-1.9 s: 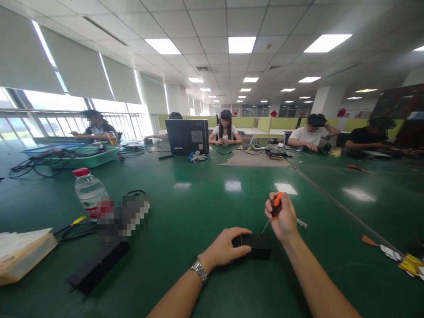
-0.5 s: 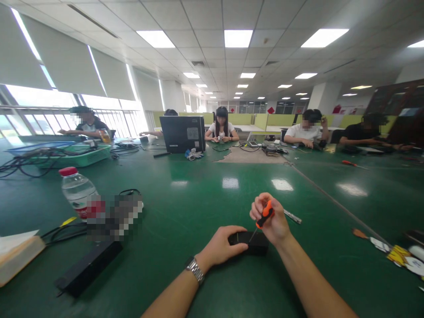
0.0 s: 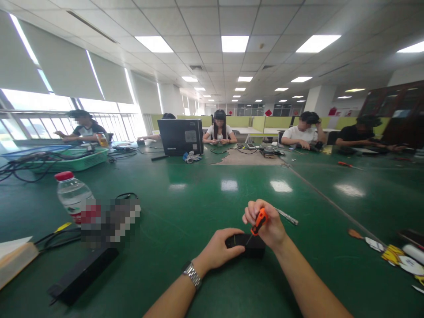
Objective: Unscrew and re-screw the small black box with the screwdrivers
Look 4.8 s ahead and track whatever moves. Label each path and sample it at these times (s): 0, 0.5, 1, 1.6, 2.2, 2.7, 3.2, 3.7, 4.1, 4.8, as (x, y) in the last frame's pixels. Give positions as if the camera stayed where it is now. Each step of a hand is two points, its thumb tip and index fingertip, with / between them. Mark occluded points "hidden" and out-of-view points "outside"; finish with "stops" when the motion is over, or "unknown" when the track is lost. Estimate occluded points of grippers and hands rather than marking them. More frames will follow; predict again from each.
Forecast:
right hand: (265, 207)/(258, 216) (268, 199)/(259, 212) (262, 202)/(257, 216) (262, 201)/(257, 215) (262, 201)/(257, 216) (264, 200)/(258, 215) (263, 199)/(257, 214) (263, 199)/(257, 214) (259, 203)/(251, 204) (254, 204)/(244, 205)

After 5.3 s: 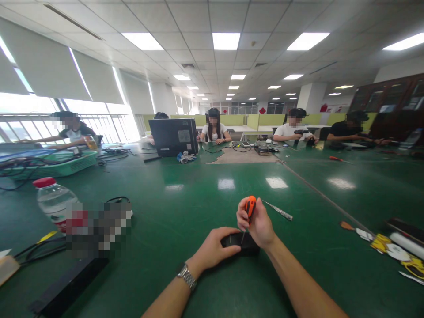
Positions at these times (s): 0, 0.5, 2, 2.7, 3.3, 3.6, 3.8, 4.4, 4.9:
small black box: (240, 243) (240, 243) (218, 223) (215, 221) (220, 221) (209, 215) stops
thin silver screwdriver: (279, 210) (279, 210) (275, 206) (240, 220) (238, 221) (240, 219) (241, 217) stops
left hand: (240, 250)/(242, 234) (240, 250)/(241, 234) (217, 223)/(215, 217) (216, 220)/(212, 216) (220, 226)/(219, 217) (212, 218)/(207, 212) (214, 219)/(211, 210) (201, 212)/(199, 201) (204, 214)/(201, 203)
right hand: (258, 198)/(243, 207) (261, 197)/(251, 209) (276, 206)/(276, 207) (244, 220)/(241, 223) (243, 219)/(245, 232) (245, 217)/(246, 230) (245, 215)/(245, 227) (248, 211)/(243, 218) (246, 213)/(242, 219)

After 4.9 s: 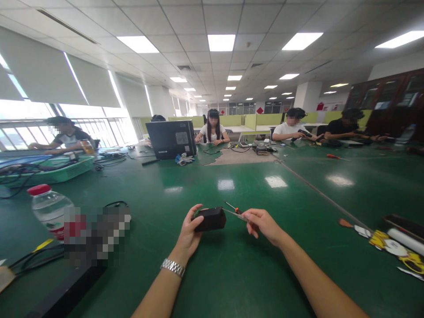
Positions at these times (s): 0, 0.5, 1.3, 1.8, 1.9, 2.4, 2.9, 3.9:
small black box: (209, 219) (213, 226) (221, 233) (221, 234) (221, 234) (221, 234) (223, 235) (224, 236)
thin silver screwdriver: (240, 216) (245, 225) (249, 230) (251, 227) (251, 228) (246, 230) (240, 230) (232, 233)
left hand: (203, 217)/(200, 206) (213, 228)/(209, 212) (222, 237)/(220, 224) (219, 239)/(222, 225) (219, 239)/(221, 226) (219, 239)/(222, 226) (223, 239)/(222, 228) (224, 237)/(221, 228)
right hand: (245, 214)/(241, 221) (249, 223)/(251, 230) (251, 231)/(251, 234) (255, 228)/(253, 230) (255, 228)/(253, 231) (248, 231)/(248, 236) (240, 231)/(246, 237) (239, 241)/(240, 239)

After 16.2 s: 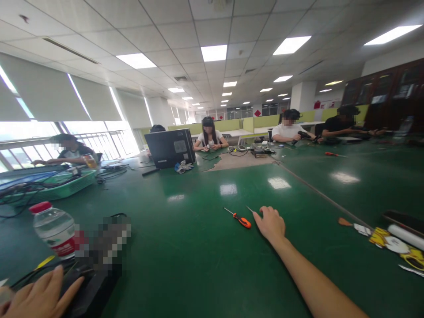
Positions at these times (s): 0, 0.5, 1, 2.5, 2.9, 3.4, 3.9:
small black box: hidden (168, 269) (223, 240) (224, 246) stops
orange and black screwdriver: (239, 218) (237, 211) (239, 197) (231, 212) stops
right hand: (255, 212)/(259, 213) (239, 211)/(240, 208) (243, 173)/(240, 186) (225, 191)/(222, 197) (224, 193)/(225, 193) (224, 196)/(221, 195) (224, 196)/(222, 193)

